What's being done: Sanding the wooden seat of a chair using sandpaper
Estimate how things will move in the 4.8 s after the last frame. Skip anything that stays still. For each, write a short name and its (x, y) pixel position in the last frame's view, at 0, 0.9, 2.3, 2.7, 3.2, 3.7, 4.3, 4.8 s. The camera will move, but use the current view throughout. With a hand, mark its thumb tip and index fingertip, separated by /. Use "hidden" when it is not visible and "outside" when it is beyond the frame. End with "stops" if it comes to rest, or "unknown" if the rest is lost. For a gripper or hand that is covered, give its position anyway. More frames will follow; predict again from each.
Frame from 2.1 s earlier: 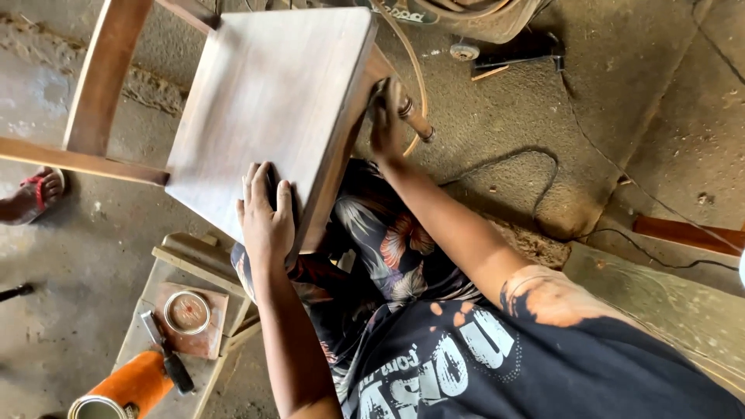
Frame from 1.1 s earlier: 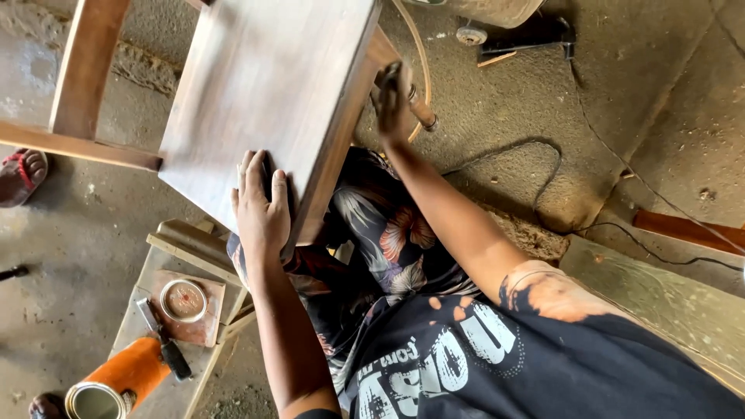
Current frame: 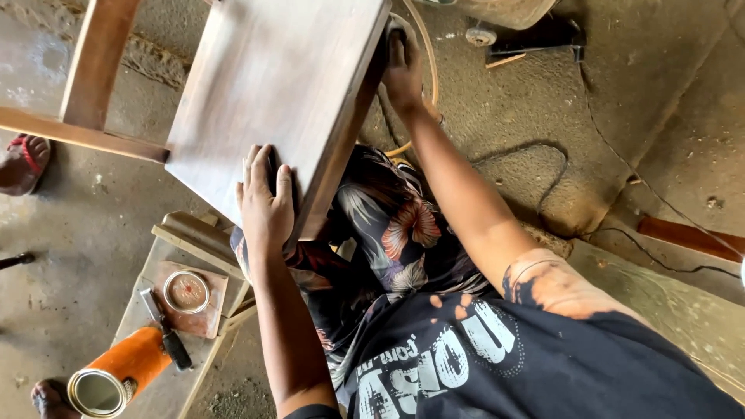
wooden chair: (268, 95) (261, 95) (254, 95) (247, 99) (248, 104) (248, 103) (251, 97) (252, 97)
folded piece of sandpaper: (395, 37) (393, 76) hidden (372, 97) (316, 144) (293, 175) hidden hidden
left hand: (284, 170)/(268, 147) (286, 165)/(268, 142) (286, 164)/(269, 144) (283, 158)/(266, 139) (256, 162)/(249, 156) (248, 161)/(250, 161) (241, 168)/(227, 170) (247, 162)/(241, 163)
right hand: (392, 40)/(393, 26) (388, 85)/(398, 49) (377, 84)/(398, 42) (348, 108)/(356, 84) (307, 178)/(298, 128) (297, 200)/(292, 166) (310, 130)/(298, 97) (324, 124)/(315, 86)

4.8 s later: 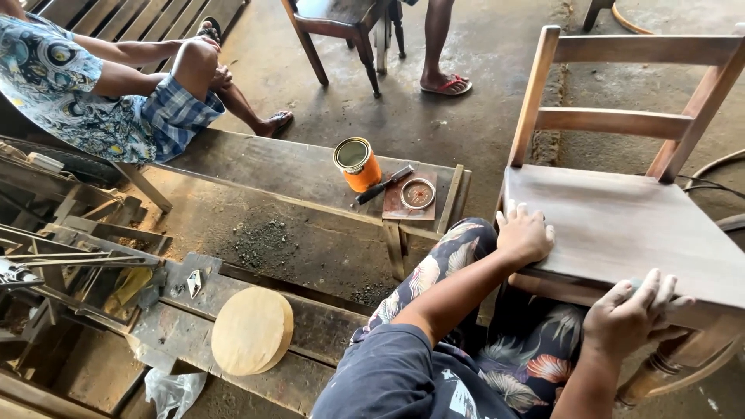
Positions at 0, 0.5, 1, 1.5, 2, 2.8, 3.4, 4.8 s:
folded piece of sandpaper: hidden hidden (673, 314) (624, 278) (658, 282) (707, 288) (716, 294) (716, 307)
left hand: (552, 228)/(540, 222) (559, 232)/(545, 225) (557, 236)/(541, 229) (557, 241)/(544, 229) (557, 239)/(546, 230) (555, 232)/(543, 227) (558, 239)/(544, 231) (569, 244)/(555, 239)
right hand: (628, 284)/(658, 272) (607, 288)/(631, 272) (661, 307)/(701, 298) (611, 277)/(630, 261) (608, 287)/(617, 275) (717, 289)/(700, 283) (724, 296)/(705, 285) (712, 304)/outside

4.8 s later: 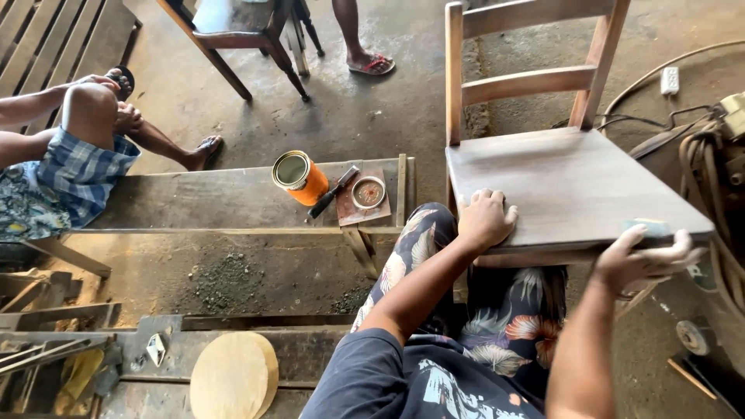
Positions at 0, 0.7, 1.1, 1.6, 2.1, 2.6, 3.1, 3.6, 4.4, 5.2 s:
wooden chair: (553, 180) (559, 185) (560, 182) (560, 184) (564, 181) (564, 182) (557, 183) (565, 177) (571, 184) (575, 185)
folded piece of sandpaper: (648, 230) (563, 239) (588, 237) (548, 239) (526, 245) (546, 244) (535, 243) (593, 230) (697, 226) (641, 287)
left hand: (516, 207)/(503, 205) (518, 214)/(505, 206) (513, 213)/(502, 207) (516, 216)/(505, 209) (514, 206)/(503, 200) (502, 187)/(492, 192) (514, 190)/(501, 192) (555, 222)/(540, 208) (559, 224)/(544, 209) (547, 228)/(538, 212)
right hand: (644, 230)/(681, 233) (554, 238)/(618, 239) (576, 239)/(653, 252) (554, 236)/(564, 221) (524, 251)/(538, 225) (528, 250)/(532, 240) (523, 252)/(530, 234) (569, 238)/(587, 235) (702, 233)/(714, 228) (642, 283)/(646, 278)

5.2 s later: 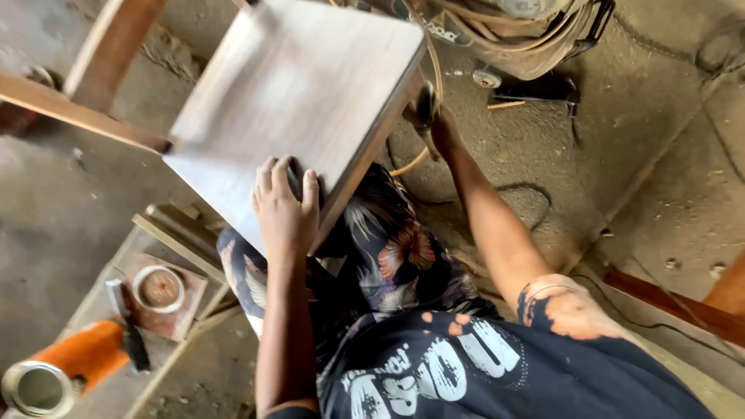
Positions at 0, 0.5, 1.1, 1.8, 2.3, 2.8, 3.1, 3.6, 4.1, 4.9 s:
wooden chair: (285, 105) (273, 132) (273, 103) (266, 96) (299, 112) (313, 108) (306, 100) stops
folded piece of sandpaper: (425, 105) (419, 108) (418, 111) (421, 117) (430, 144) (434, 151) (426, 148) (420, 143) (419, 128) (420, 131)
left hand: (310, 173)/(290, 159) (311, 172)/(289, 157) (313, 165)/(291, 153) (308, 159)/(287, 147) (350, 179)/(317, 148) (352, 194)/(321, 161) (344, 194)/(314, 162) (338, 188)/(309, 159) stops
right hand: (422, 102)/(421, 93) (412, 108)/(417, 85) (404, 119)/(431, 85) (404, 122)/(422, 110) (429, 142)/(441, 133) (433, 153)/(433, 144) (407, 160)/(433, 133) (415, 165)/(433, 135) (407, 155)/(425, 124) (404, 141)/(419, 125)

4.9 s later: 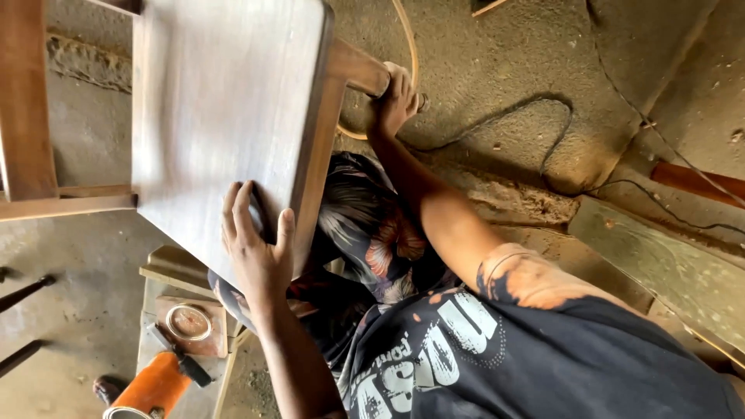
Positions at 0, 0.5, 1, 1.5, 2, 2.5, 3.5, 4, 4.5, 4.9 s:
wooden chair: (215, 122) (210, 132) (188, 151) (215, 130) (270, 126) (283, 129) (252, 80) (221, 96) (184, 83) (163, 105)
folded piece of sandpaper: (390, 79) (385, 71) (329, 126) (197, 6) outside outside outside (362, 5) (329, 12) (294, 54)
left hand: (286, 211)/(248, 184) (285, 207)/(244, 183) (200, 207)/(176, 213) (224, 207)/(187, 227) (242, 193)/(208, 216) (193, 209)/(204, 219) (171, 134)/(172, 154) (247, 179)/(202, 180) (211, 176)/(171, 172) (161, 190)/(121, 177)
right hand: (375, 96)/(387, 72) (376, 89)/(380, 63) (309, 123)/(321, 117) (185, 8)/outside outside (251, 10)/outside outside (341, 9)/outside (323, 14)/(343, 6) (293, 61)/(310, 48)

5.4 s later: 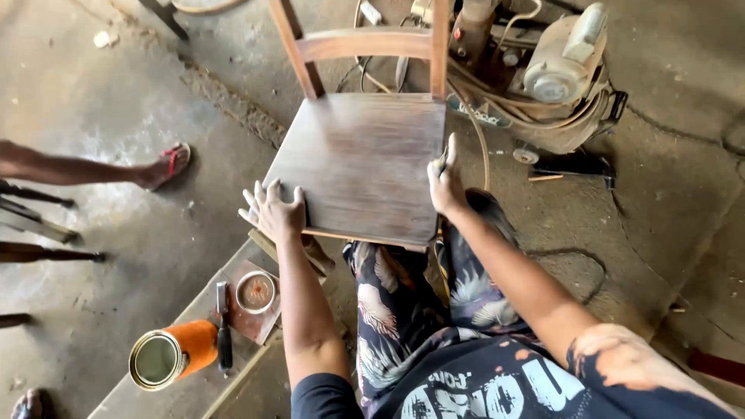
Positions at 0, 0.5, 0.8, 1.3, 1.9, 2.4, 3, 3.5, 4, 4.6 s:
wooden chair: (363, 157) (383, 166) (374, 171) (420, 171) (441, 160) (453, 162) (475, 164) (453, 149) (453, 146) (426, 152)
folded piece of sandpaper: (442, 161) (518, 36) (506, 44) (608, 60) (676, 79) (695, 165) (695, 155) (606, 90) (616, 80) hidden
left hand: (300, 193)/(278, 185) (302, 186)/(280, 172) (288, 193)/(267, 212) (322, 174)/(314, 193) (330, 153)/(328, 177) (356, 144)/(348, 162) (381, 146)/(368, 164) (354, 175)/(351, 170) (339, 189)/(358, 173) (343, 216)/(351, 217)
right hand: (439, 166)/(454, 140) (515, 23)/(511, 32) (513, 24)/(494, 27) (597, 44)/(583, 45) (672, 61)/(657, 61) (679, 137)/(676, 128) (696, 135)/(674, 135) (608, 71)/(589, 87) (610, 69)/(622, 64) (366, 202)/(359, 181)

